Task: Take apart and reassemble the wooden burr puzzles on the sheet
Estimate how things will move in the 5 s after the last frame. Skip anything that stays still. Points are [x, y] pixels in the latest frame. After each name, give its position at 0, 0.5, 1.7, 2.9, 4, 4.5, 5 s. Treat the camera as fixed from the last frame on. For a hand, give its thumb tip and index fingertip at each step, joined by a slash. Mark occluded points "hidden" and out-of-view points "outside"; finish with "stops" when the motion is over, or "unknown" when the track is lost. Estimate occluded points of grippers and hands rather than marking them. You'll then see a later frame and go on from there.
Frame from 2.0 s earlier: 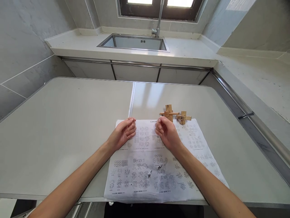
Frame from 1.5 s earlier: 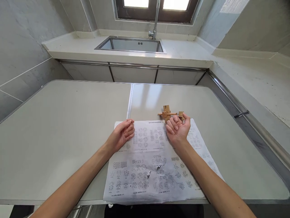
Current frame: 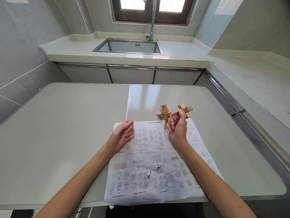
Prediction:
light wooden block burr puzzle: [184, 111] [154, 121] [126, 138] [130, 138] [128, 136] [126, 136] [129, 133]
left hand: [132, 122]/[132, 126] [139, 129]/[139, 130] [140, 156]/[144, 130] [145, 149]/[141, 135] [140, 150]/[144, 131] [139, 148]/[144, 129] [144, 143]/[142, 128]
right hand: [179, 109]/[173, 116] [151, 126]/[156, 139] [143, 145]/[144, 155] [143, 140]/[146, 144] [140, 142]/[147, 152] [145, 145]/[144, 149] [143, 138]/[146, 137]

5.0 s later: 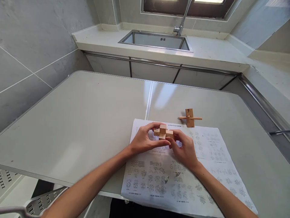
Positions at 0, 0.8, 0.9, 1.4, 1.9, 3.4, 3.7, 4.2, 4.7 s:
light wooden block burr puzzle: [163, 132] [163, 132] [163, 132] [163, 133] [162, 132] [168, 133] [169, 134] [166, 129] [160, 125]
left hand: [170, 144]/[167, 127] [171, 144]/[165, 127] [171, 143]/[164, 127] [170, 144]/[163, 126] [170, 144]/[162, 124] [171, 145]/[163, 126] [166, 135]/[160, 137] [160, 127]/[156, 134] [154, 118]/[150, 130]
right hand: [167, 138]/[168, 137] [168, 137]/[168, 134] [169, 137]/[167, 133] [168, 137]/[167, 134] [168, 137]/[167, 130] [172, 134]/[166, 129] [172, 136]/[168, 128] [178, 127]/[175, 123] [163, 136]/[167, 125]

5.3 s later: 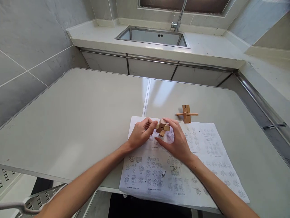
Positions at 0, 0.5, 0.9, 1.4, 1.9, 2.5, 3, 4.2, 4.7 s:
left hand: [158, 121]/[153, 131] [161, 126]/[155, 133] [159, 124]/[153, 131] [160, 125]/[154, 131] [156, 120]/[151, 127] [153, 120]/[152, 121] [153, 122]/[155, 125] [158, 128]/[159, 122] [158, 129]/[160, 123]
right hand: [158, 137]/[164, 119] [164, 132]/[163, 126] [163, 133]/[161, 129] [163, 133]/[161, 129] [162, 134]/[161, 130] [178, 120]/[177, 116] [174, 122]/[171, 118] [163, 129]/[162, 120] [159, 134]/[158, 123]

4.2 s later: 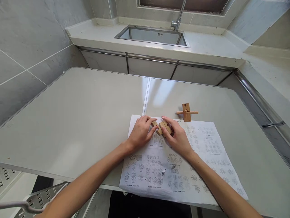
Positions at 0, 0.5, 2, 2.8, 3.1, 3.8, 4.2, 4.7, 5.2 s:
light wooden block burr puzzle: [163, 128] [163, 130] [197, 113] [208, 115] [207, 116] [209, 119] stops
right hand: [163, 127]/[162, 119] [159, 132]/[158, 121] [192, 115]/[206, 105] [203, 112]/[213, 109] [201, 114]/[209, 110] [217, 110]/[220, 105] [197, 117]/[197, 111] [164, 130]/[160, 122] [165, 129]/[160, 124]

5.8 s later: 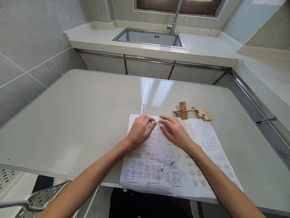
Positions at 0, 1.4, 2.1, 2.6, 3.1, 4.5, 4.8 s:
brown wooden cross puzzle with rod: [184, 110] [184, 110] [184, 110] [184, 110] [184, 110] [183, 109] [176, 108]
right hand: [162, 127]/[158, 123] [162, 127]/[158, 123] [163, 127]/[158, 123] [164, 125]/[160, 121] [169, 121]/[165, 119] [185, 111]/[184, 108] [183, 112]/[179, 109]

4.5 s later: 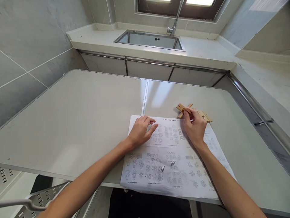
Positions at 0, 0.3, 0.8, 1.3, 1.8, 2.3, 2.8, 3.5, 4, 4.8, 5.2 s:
brown wooden cross puzzle with rod: [184, 110] [177, 110] [161, 126] [160, 126] [160, 127] [160, 127] [161, 126] [158, 125] [157, 125] [157, 125] [158, 128]
left hand: [157, 125]/[156, 125] [157, 125]/[156, 124] [164, 138]/[162, 120] [165, 141]/[162, 117] [165, 142]/[163, 117] [163, 141]/[163, 116] [165, 141]/[161, 114] [157, 124]/[162, 125] [160, 128]/[159, 115] [163, 137]/[158, 115] [165, 142]/[160, 117]
right hand: [186, 112]/[184, 110] [184, 113]/[180, 110] [170, 123]/[165, 125] [167, 123]/[164, 126] [168, 122]/[164, 129] [167, 122]/[166, 130] [166, 125]/[166, 129] [165, 128]/[163, 127] [164, 129]/[162, 128] [165, 125]/[164, 123] [165, 123]/[164, 127]

